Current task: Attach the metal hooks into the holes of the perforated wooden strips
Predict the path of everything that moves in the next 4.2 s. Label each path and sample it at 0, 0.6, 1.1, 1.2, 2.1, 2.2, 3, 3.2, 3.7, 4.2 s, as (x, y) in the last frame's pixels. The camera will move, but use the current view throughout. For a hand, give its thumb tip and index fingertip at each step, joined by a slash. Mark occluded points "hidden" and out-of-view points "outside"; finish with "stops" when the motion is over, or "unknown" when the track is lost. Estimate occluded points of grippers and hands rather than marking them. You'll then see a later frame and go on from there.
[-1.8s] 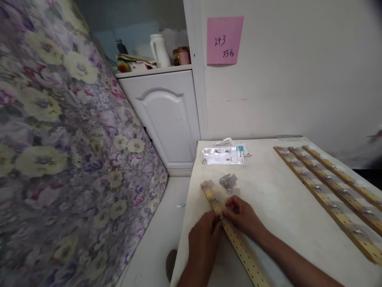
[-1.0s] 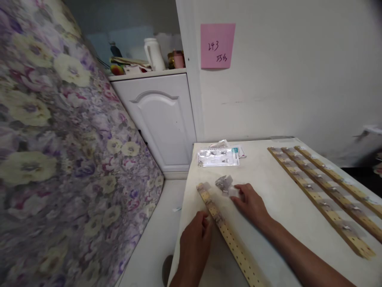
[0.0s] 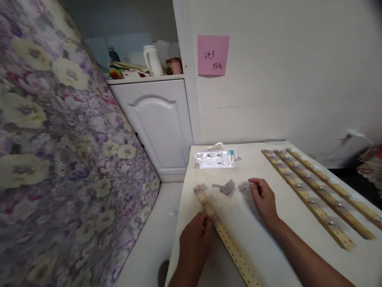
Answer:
metal hook with clear pad: (244, 187) (233, 229) (230, 236) (230, 236) stops
left hand: (208, 223)/(211, 224) (208, 237)/(212, 238) (219, 252)/(220, 248) (220, 252)/(222, 249) (221, 246)/(225, 247) (221, 246)/(225, 247) (221, 246)/(228, 241) stops
right hand: (253, 186)/(250, 182) (240, 225)/(238, 222) (234, 230)/(235, 228) (234, 231)/(235, 228) (236, 231)/(235, 228) (236, 232)/(235, 228) (235, 232)/(235, 228) (235, 231)/(234, 229) (232, 235)/(233, 229) (231, 236)/(232, 227)

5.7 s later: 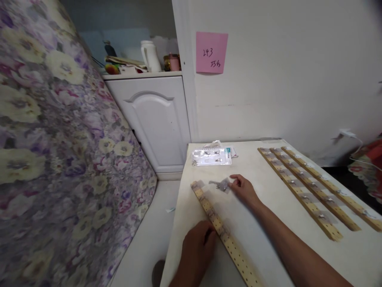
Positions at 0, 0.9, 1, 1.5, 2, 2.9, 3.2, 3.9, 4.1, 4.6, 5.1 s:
metal hook with clear pad: (226, 184) (226, 184) (227, 184) (233, 223) (233, 228) (237, 246) (239, 249) (241, 253) stops
left hand: (213, 232)/(217, 235) (213, 232)/(218, 235) (214, 232)/(218, 235) (219, 224)/(223, 222) (227, 241)/(225, 227) (231, 271)/(235, 270) (235, 286)/(238, 274) outside/(243, 269) stops
right hand: (231, 184)/(230, 180) (229, 185)/(230, 186) (231, 185)/(232, 186) (248, 225)/(240, 225) (247, 229)/(241, 220) (246, 246)/(244, 239) (248, 248)/(246, 242) (252, 251)/(247, 246) (252, 249)/(245, 243) stops

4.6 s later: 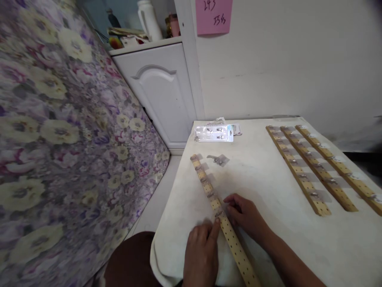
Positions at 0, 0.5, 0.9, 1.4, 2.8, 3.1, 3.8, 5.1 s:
metal hook with clear pad: hidden hidden hidden hidden hidden hidden (230, 161) (265, 207)
left hand: (210, 240)/(220, 221) (211, 239)/(220, 220) (211, 240)/(220, 221) (211, 239)/(220, 221) (208, 240)/(219, 222) (207, 237)/(217, 222) (202, 237)/(214, 221) (213, 244)/(220, 233)
right hand: (230, 209)/(225, 204) (230, 208)/(225, 204) (230, 208)/(225, 204) (231, 208)/(225, 203) (226, 205)/(225, 201) (231, 180)/(230, 180) (234, 162)/(236, 164) (270, 213)/(266, 201)

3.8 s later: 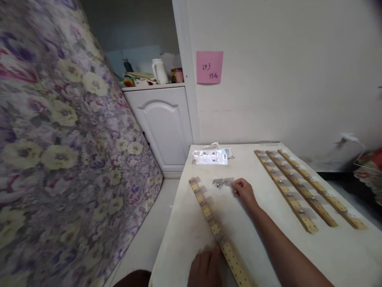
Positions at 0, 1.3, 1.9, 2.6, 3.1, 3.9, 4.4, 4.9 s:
metal hook with clear pad: (229, 183) (265, 227) (257, 238) (241, 260) (239, 259) (239, 259) stops
left hand: (206, 271)/(218, 249) (220, 272)/(226, 259) (219, 272)/(225, 261) outside/(232, 274) outside/(233, 263) outside/(232, 261) stops
right hand: (233, 183)/(234, 186) (270, 232)/(265, 220) (266, 241)/(260, 229) (250, 262)/(244, 250) (247, 261)/(241, 248) (247, 257)/(240, 246) (248, 258)/(241, 248) (244, 256)/(241, 249)

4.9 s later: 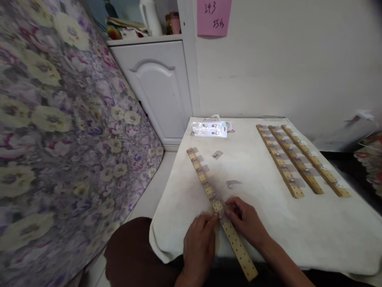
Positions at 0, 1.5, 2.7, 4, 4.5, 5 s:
left hand: (209, 231)/(218, 215) (207, 233)/(217, 219) (209, 239)/(218, 224) (214, 237)/(223, 225) stops

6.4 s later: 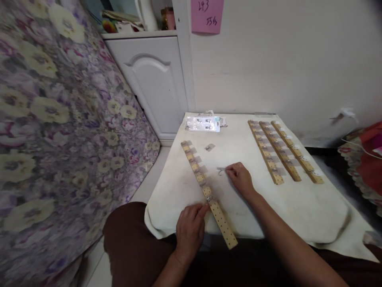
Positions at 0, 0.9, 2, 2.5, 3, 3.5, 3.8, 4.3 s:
metal hook with clear pad: (222, 170) (228, 205) (222, 214) stops
left hand: (200, 218)/(208, 206) (227, 226)/(217, 205) (220, 222)/(214, 211) (211, 243)/(219, 226) (212, 244)/(222, 224) stops
right hand: (229, 171)/(227, 170) (236, 200)/(232, 195) (227, 210)/(223, 206) (228, 210)/(225, 206) (229, 210)/(225, 206) (228, 210)/(225, 207) (225, 212)/(225, 207) (225, 212)/(225, 206)

